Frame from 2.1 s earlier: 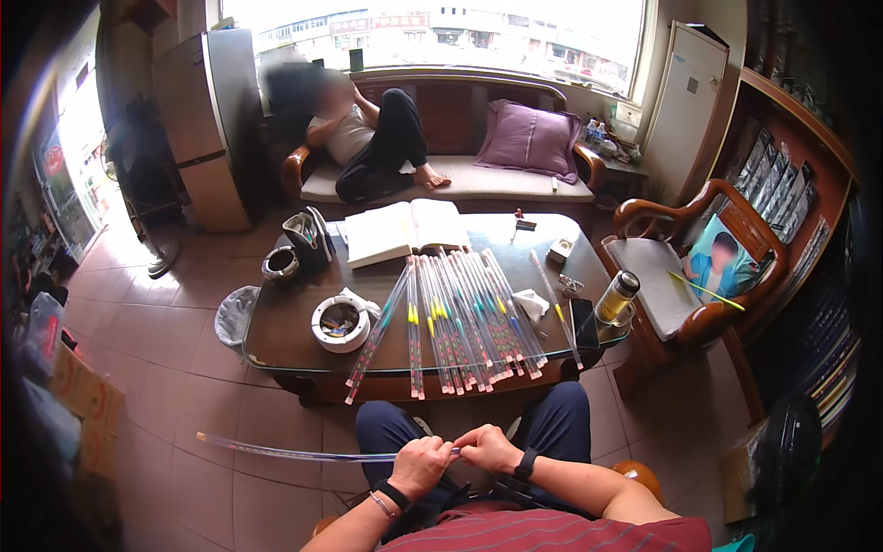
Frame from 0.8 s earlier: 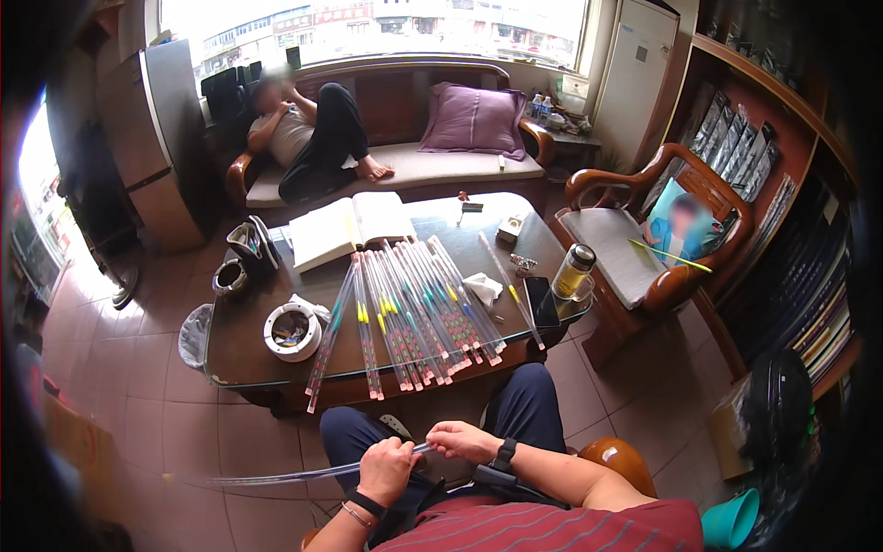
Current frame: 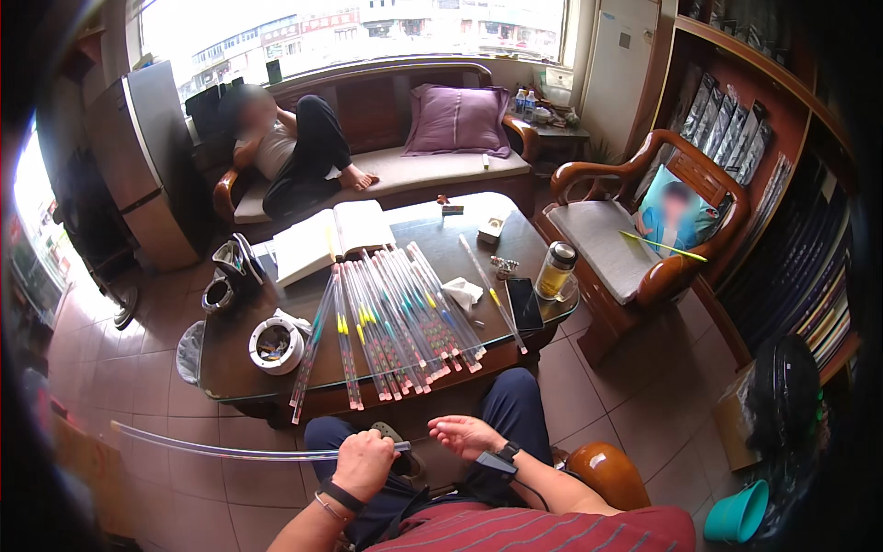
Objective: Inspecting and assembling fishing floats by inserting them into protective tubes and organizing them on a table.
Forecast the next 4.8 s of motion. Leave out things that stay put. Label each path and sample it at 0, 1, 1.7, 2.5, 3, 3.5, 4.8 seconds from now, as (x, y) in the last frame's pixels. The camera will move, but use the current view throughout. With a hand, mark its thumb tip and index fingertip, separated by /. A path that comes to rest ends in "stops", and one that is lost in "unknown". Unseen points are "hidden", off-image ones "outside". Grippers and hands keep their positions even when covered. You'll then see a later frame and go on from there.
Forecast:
clear plastic float tube: (259, 454) (302, 502) (298, 498) (379, 367) (369, 356) (362, 379) (362, 379)
fishing float with black body and striped tip: (317, 454) (434, 426) (515, 406) (508, 422) (498, 446) (435, 414) (382, 400)
left hand: (400, 455)/(387, 453) (399, 457)/(409, 436) (399, 468)/(398, 453) (409, 458)/(410, 455) (390, 429)/(391, 424) (424, 430)/(429, 420) (372, 387)/(378, 389)
right hand: (442, 424)/(431, 423) (508, 383)/(497, 381) (565, 343)/(556, 358) (501, 368)/(494, 382) (490, 362)/(482, 377) (439, 337)/(424, 344) (492, 310)/(492, 306)

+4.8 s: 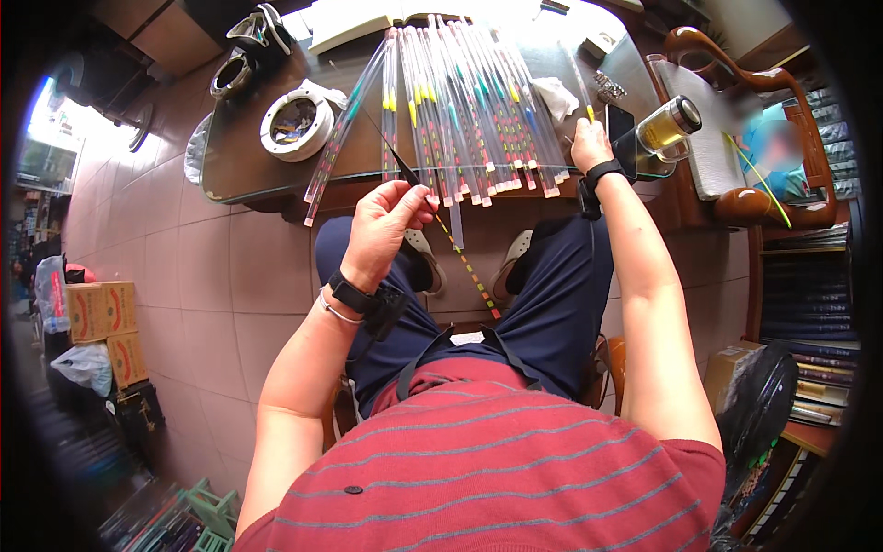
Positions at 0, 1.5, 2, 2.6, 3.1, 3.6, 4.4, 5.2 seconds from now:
fishing float with black body and striped tip: (430, 210) (433, 226) (414, 264) (415, 265) (417, 252) (372, 236) (344, 275) (352, 276)
left hand: (420, 189)/(428, 193) (400, 250)/(400, 228) (388, 295)/(387, 279) (390, 300)/(389, 284) (394, 300)/(395, 284) (368, 282)/(385, 276) (327, 260)/(343, 253) (334, 263)/(346, 257)
right hand: (581, 132)/(581, 127) (459, 213)/(439, 216) (434, 246)/(417, 253) (433, 249)/(416, 257) (427, 230)/(412, 244) (370, 211)/(365, 231) (366, 290)/(369, 306) (388, 300)/(383, 307)

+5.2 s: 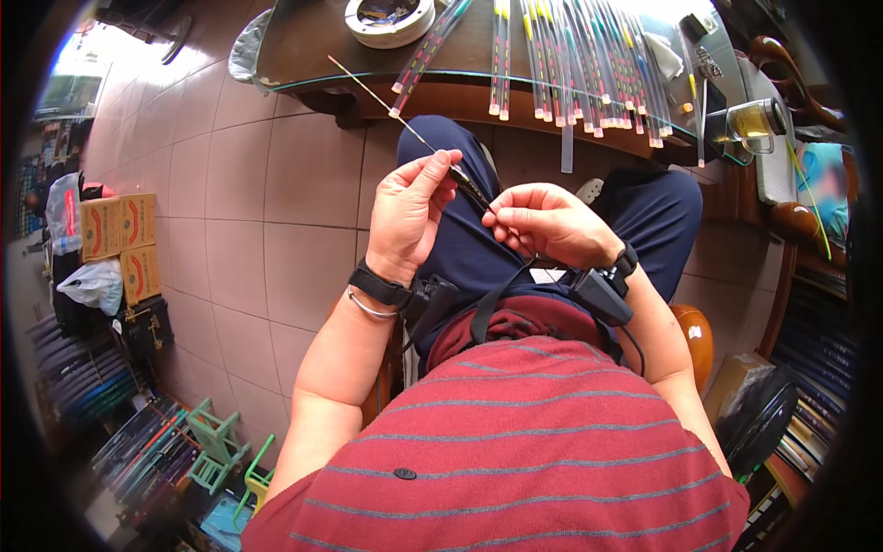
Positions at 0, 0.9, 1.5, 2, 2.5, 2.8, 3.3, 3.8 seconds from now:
right hand: (502, 210)/(491, 218) (501, 216)/(495, 217) (498, 216)/(492, 218) (496, 217)/(488, 222) (497, 211)/(486, 219) (495, 213)/(484, 223) (471, 190)/(465, 213) (470, 192)/(465, 213)

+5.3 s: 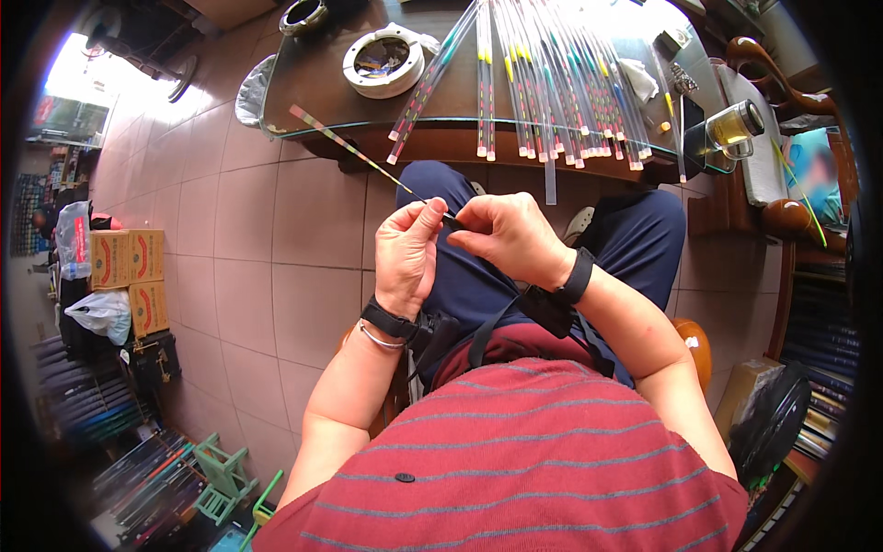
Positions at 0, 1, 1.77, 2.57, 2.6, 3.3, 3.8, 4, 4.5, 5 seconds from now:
fishing float with black body and striped tip: (439, 214) (445, 211) (474, 210) (499, 198) (500, 196) (500, 190) (401, 169) (399, 185) (415, 179) (421, 169)
left hand: (428, 207)/(434, 202) (436, 203)/(451, 197) (473, 198)/(471, 203) (498, 182)/(498, 194) (500, 180)/(502, 193) (499, 175)/(501, 178) (436, 184)/(436, 192) (433, 203)/(433, 212) (449, 199)/(453, 200) (455, 191)/(462, 189)
right hand: (461, 233)/(470, 228) (461, 239)/(465, 237) (491, 232)/(500, 226) (511, 224)/(513, 225) (513, 222)/(515, 223) (516, 212)/(518, 212) (581, 135)/(578, 120) (615, 104)/(615, 106) (652, 102)/(645, 91) (654, 118)/(653, 118)

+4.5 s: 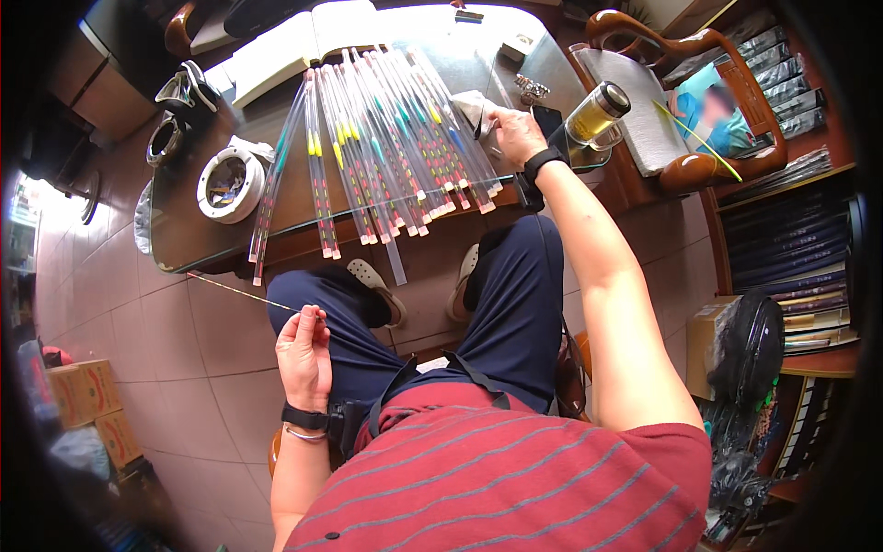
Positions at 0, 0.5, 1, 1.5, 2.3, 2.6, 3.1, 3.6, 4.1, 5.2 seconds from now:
fishing float with black body and striped tip: (272, 302) (273, 293) (294, 292) (299, 298) (300, 300) (298, 298) (300, 299) (329, 312) stops
tiny silver pin battery: hidden hidden (359, 310) (342, 317) (343, 319) (342, 318) hidden hidden hidden hidden
left hand: (306, 311)/(310, 309) (306, 304)/(314, 298) (312, 303)/(328, 295) (316, 310)/(332, 300) (318, 309)/(333, 301) (320, 310)/(335, 299) (325, 312)/(336, 300) (321, 312)/(331, 300) (329, 314)/(341, 306) (344, 317)/(354, 308)
right hand: (498, 127)/(489, 117) (505, 142)/(504, 141) (370, 315)/(366, 311) (355, 321)/(348, 313) (355, 323)/(350, 315) (353, 323)/(349, 314) (354, 324)/(352, 314) (353, 324)/(350, 317) (351, 329)/(358, 330) (357, 324)/(361, 331)

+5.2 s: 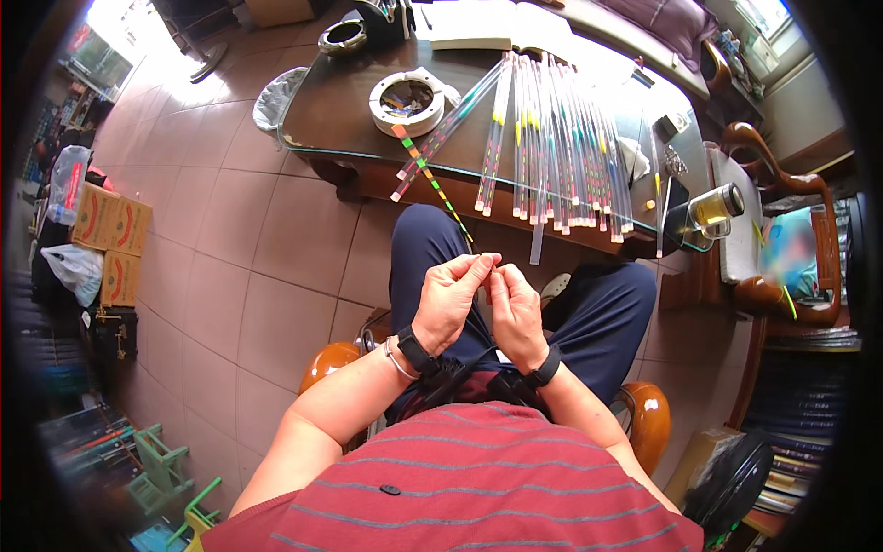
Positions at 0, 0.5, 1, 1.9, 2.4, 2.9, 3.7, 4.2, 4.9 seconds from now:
fishing float with black body and striped tip: (475, 253) (478, 242) (478, 245) (479, 245) (666, 146) (696, 137) (671, 148) (489, 244) (482, 247)
left hand: (487, 262)/(497, 260) (482, 256)/(489, 253) (484, 257)/(487, 255) (483, 260)/(484, 253) (477, 258)/(481, 253) (475, 253)/(478, 251) (478, 256)/(482, 252) (480, 255)/(484, 249) (486, 259)/(493, 253)
right hand: (494, 274)/(491, 283) (479, 271)/(473, 267) (478, 272)/(475, 267) (481, 270)/(479, 264) (651, 162)/(644, 161) (682, 152)/(673, 152) (655, 166)/(646, 165) (497, 259)/(496, 256) (487, 275)/(486, 275)

